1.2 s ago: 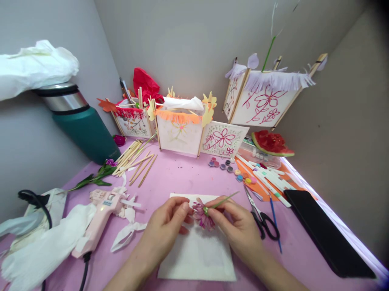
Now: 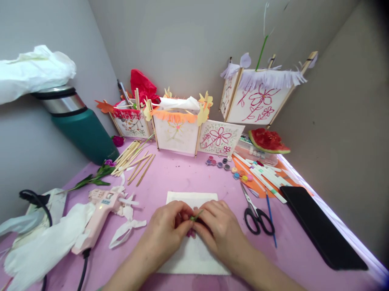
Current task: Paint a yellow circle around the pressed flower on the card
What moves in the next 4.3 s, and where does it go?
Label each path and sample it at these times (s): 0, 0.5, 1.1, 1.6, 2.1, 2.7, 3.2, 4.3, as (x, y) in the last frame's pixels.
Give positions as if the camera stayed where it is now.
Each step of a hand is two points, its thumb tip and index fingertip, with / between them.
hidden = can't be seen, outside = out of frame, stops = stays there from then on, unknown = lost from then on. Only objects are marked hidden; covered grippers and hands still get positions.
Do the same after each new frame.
left hand: (190, 220)/(194, 218) (194, 221)/(199, 222) (192, 219)/(195, 225) (190, 219)/(191, 226) (192, 220)/(194, 229) (192, 221)/(193, 229) (191, 220)/(197, 224) (190, 223)/(198, 222)
right hand: (195, 221)/(194, 220) (204, 225)/(204, 225) (204, 235)/(204, 240) (198, 232)/(197, 238) (205, 230)/(205, 237) (204, 235)/(205, 237) (211, 220)/(203, 219) (206, 209)/(195, 208)

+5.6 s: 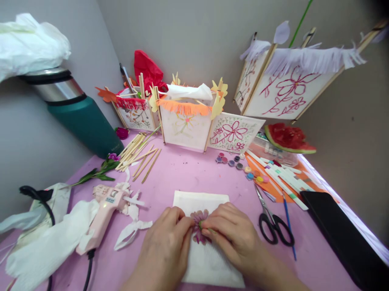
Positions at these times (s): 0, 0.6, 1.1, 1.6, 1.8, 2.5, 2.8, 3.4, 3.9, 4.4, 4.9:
purple daisy flower: (199, 226) (199, 226) (199, 226) (199, 226) (199, 226) (201, 225) (200, 227) (201, 226) (201, 226) (204, 223) (209, 224)
left hand: (187, 227)/(195, 229) (180, 219)/(188, 220) (179, 228)/(193, 233) (186, 227)/(190, 233) (186, 231)/(193, 235) (190, 242)/(198, 239) (195, 252)/(202, 252) (200, 255)/(206, 253) (196, 249)/(203, 243) (201, 241)/(209, 225) (206, 233)/(215, 233)
right hand: (207, 229)/(204, 234) (206, 228)/(202, 233) (206, 229)/(202, 234) (206, 229)/(202, 234) (206, 230)/(202, 233) (207, 229)/(202, 233) (207, 230)/(202, 232) (207, 231)/(203, 233) (207, 229)/(202, 231) (208, 229)/(204, 234) (223, 219)/(219, 221)

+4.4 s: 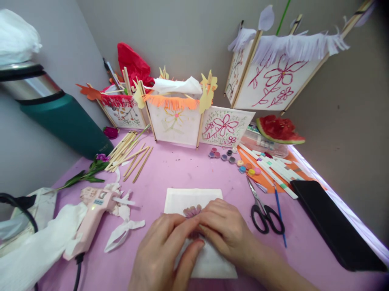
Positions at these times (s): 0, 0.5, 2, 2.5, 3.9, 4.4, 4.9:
purple daisy flower: (194, 218) (200, 219) (198, 219) (199, 219) (202, 215) (198, 215) (202, 212)
left hand: (190, 237)/(198, 220) (195, 228)/(204, 228) (195, 232)/(203, 230) (196, 231)/(204, 228) (197, 226)/(205, 222) (194, 225)/(202, 224) (196, 222)/(204, 223)
right hand: (198, 224)/(195, 229) (214, 213)/(210, 216) (203, 241)/(206, 243) (207, 229)/(209, 229) (215, 213)/(215, 219) (214, 214)/(213, 218) (217, 208)/(216, 214)

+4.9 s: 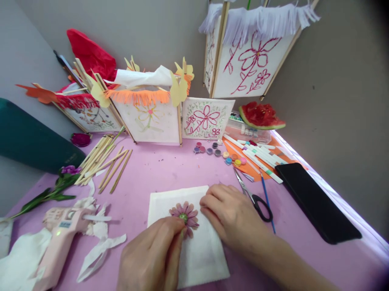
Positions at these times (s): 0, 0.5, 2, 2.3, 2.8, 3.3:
right hand: (203, 208)/(203, 214) (201, 214)/(202, 221) (199, 224)/(199, 231) (197, 223)/(200, 231) (194, 231)/(195, 236) (193, 237)/(198, 244)

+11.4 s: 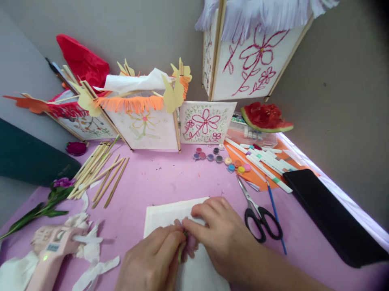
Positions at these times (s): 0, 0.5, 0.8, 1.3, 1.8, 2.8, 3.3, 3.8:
purple daisy flower: (188, 238) (187, 240) (185, 244) (178, 248) stops
yellow and blue paint pot pair: (236, 169) (236, 169) (236, 169) (238, 169) (196, 173) (156, 187) (170, 201) (165, 203)
strip of multicolored paint pots: (219, 159) (219, 159) (219, 159) (216, 158) (167, 192) (144, 167) stops
left hand: (182, 245)/(187, 245) (184, 250)/(187, 238) (174, 254)/(187, 236) (141, 242)/(154, 221) (170, 202)/(171, 187) (161, 201)/(161, 187) (167, 206)/(167, 197) (171, 208)/(171, 204)
right hand: (199, 228)/(186, 226) (226, 198)/(212, 195) (242, 169)/(242, 164) (241, 170)/(242, 166) (193, 171)/(193, 171) (179, 172)/(182, 162) (172, 207)/(163, 201) (174, 212)/(159, 207)

